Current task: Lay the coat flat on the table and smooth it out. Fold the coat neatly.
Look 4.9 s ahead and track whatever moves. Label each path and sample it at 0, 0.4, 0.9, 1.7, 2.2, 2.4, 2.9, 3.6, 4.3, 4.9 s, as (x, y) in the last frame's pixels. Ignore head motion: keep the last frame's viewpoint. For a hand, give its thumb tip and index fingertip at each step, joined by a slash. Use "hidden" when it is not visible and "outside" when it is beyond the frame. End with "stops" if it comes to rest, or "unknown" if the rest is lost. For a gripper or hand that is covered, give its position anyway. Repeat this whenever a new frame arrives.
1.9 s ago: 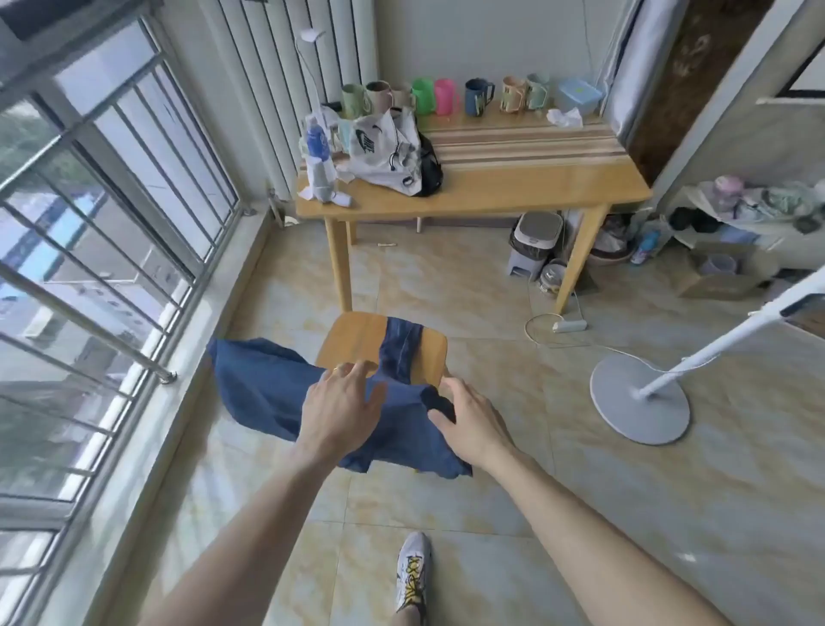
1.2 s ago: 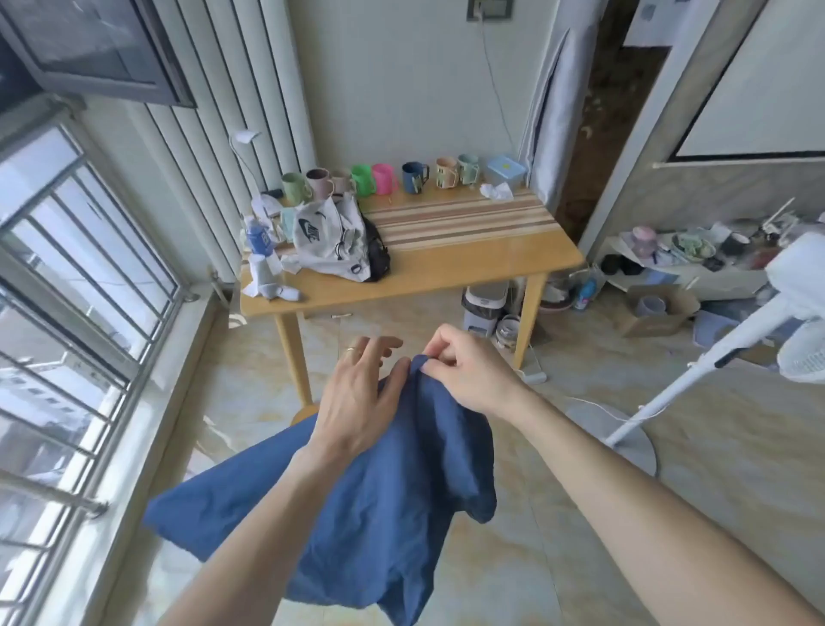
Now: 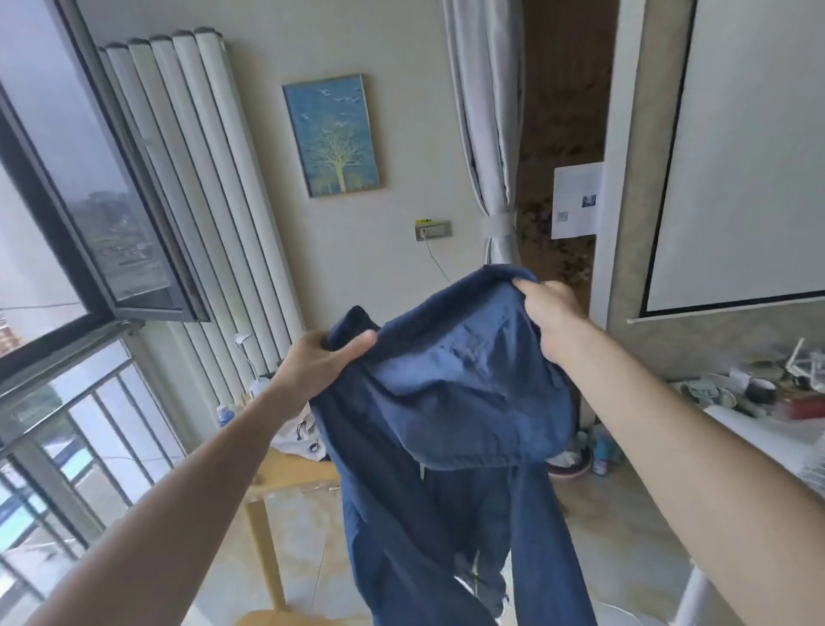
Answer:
navy blue hooded jacket: (445, 465) (385, 386) (363, 375) (384, 353) (376, 387) (378, 388) (414, 382) (412, 403) (421, 394) (417, 392)
left hand: (379, 336)/(367, 359) (349, 303)/(359, 313) (337, 328)/(333, 335) (332, 349)/(330, 351) (332, 365)/(334, 364) (327, 365)/(331, 364) (345, 361)/(345, 352) (354, 451)/(357, 450) (432, 388)/(430, 370) (386, 377)/(393, 386)
right hand: (511, 280)/(509, 289) (382, 339)/(381, 257) (429, 355)/(449, 344) (408, 272)/(404, 273) (418, 388)/(427, 391) (424, 388)/(427, 389) (459, 344)/(465, 338) (479, 425)/(471, 410) (539, 346)/(536, 338) (425, 393)/(424, 396)

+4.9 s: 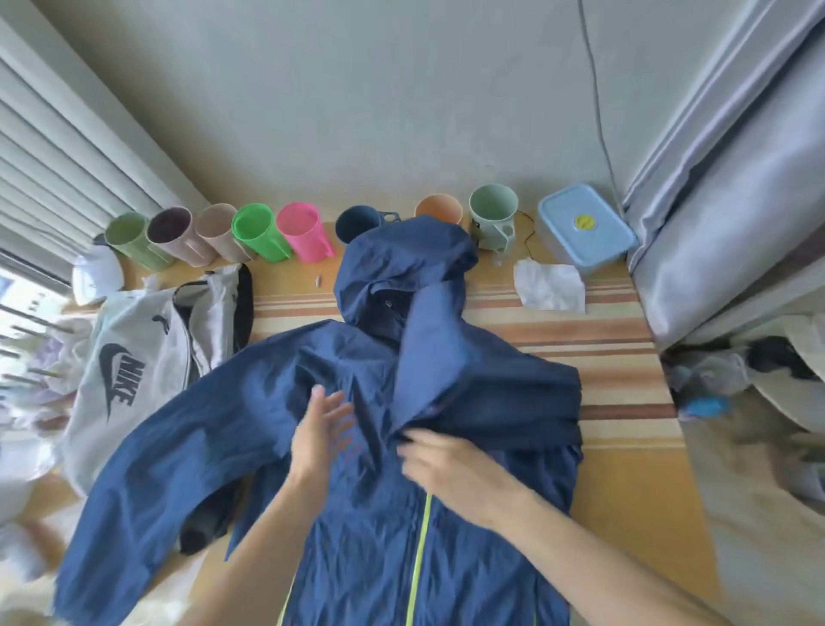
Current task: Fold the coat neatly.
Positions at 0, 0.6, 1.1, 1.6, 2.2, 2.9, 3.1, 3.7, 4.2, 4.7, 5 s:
navy blue hooded jacket: (406, 452) (409, 450) (394, 455) (406, 458) (399, 440) (421, 447) (416, 434) (407, 414) (395, 443) (408, 472) (402, 484)
left hand: (325, 391)/(349, 396) (306, 387)/(282, 384) (114, 466)/(74, 447) (75, 512)/(68, 533) (425, 425)/(433, 435) (348, 406)/(346, 368) (312, 393)/(290, 365) (313, 408)/(311, 378) (326, 381)/(324, 365) (371, 420)/(371, 381) (295, 501)/(266, 457)
right hand: (425, 461)/(420, 471) (532, 394)/(532, 357) (401, 427)/(410, 389) (269, 468)/(277, 428) (563, 381)/(524, 394) (504, 418)/(521, 393) (542, 388)/(587, 369) (445, 246)/(437, 246) (404, 457)/(409, 461) (429, 423)/(440, 380) (526, 537)/(565, 513)

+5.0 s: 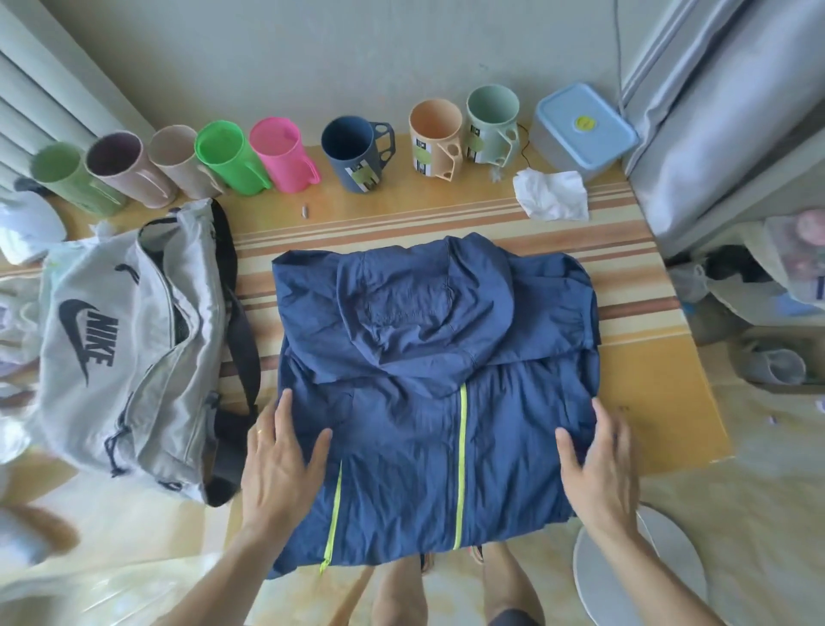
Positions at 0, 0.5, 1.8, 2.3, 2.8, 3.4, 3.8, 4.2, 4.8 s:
navy blue hooded jacket: (436, 400) (438, 413) (435, 365) (417, 335) (437, 331) (557, 313) (538, 331) (539, 334) (540, 319)
left hand: (327, 433)/(287, 395) (297, 524)/(274, 538) unknown
right hand: (562, 430)/(594, 404) (569, 537)/(567, 524) (621, 348)/(612, 286) (450, 295)/(453, 265) (390, 348)/(397, 314) (659, 291)/(665, 276) (532, 326)/(537, 289) (525, 348)/(536, 306) (588, 399)/(568, 388)

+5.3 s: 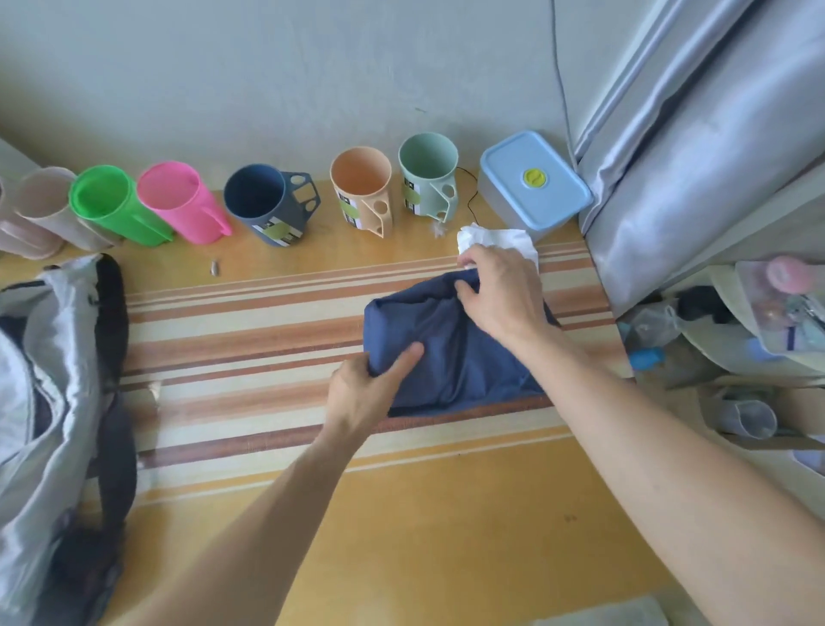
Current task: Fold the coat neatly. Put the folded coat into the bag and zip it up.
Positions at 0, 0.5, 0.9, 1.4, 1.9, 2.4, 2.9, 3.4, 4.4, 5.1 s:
navy blue hooded jacket: (454, 346) (467, 335) (528, 337) (524, 348) (259, 438) outside outside outside outside hidden
light gray Nike bag: (54, 432) (54, 432) (54, 432) (54, 432) (54, 432) (94, 440) (90, 450) (69, 443) (27, 448) (87, 434)
left hand: (421, 351)/(398, 381) (405, 339)/(375, 339) (520, 358)/(527, 334) (505, 343)/(465, 326) (276, 406)/(244, 359) outside outside outside outside outside
right hand: (466, 282)/(467, 270) (442, 354)/(445, 315) (550, 394)/(538, 389) (530, 357)/(531, 320) (302, 414)/(318, 314) outside outside outside outside outside

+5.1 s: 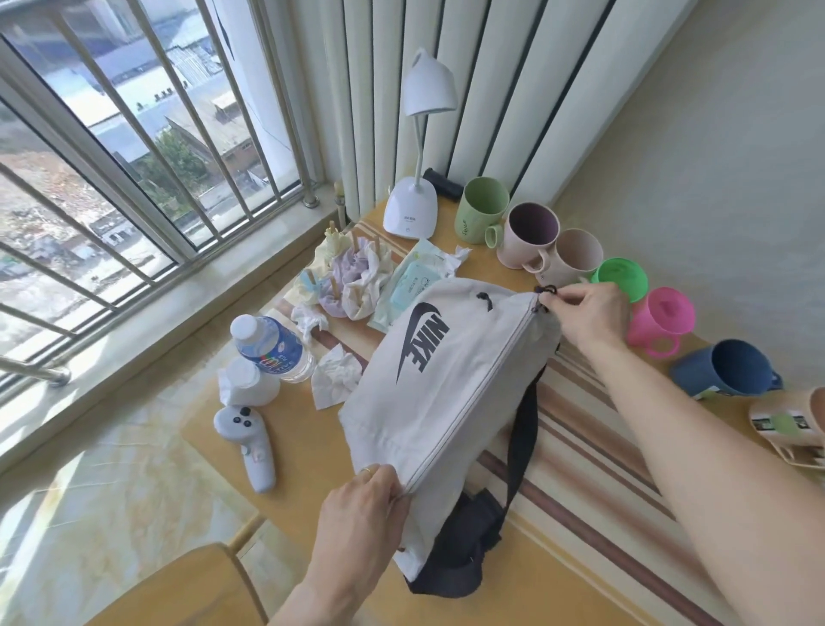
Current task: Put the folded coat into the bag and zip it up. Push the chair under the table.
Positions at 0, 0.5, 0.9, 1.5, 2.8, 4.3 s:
wooden chair: (181, 594) (181, 594) (181, 594) outside outside (431, 625)
left hand: (399, 509)/(388, 513) (392, 573)/(397, 514) outside outside outside outside
right hand: (542, 296)/(550, 297) (396, 566)/(399, 503) outside outside outside outside

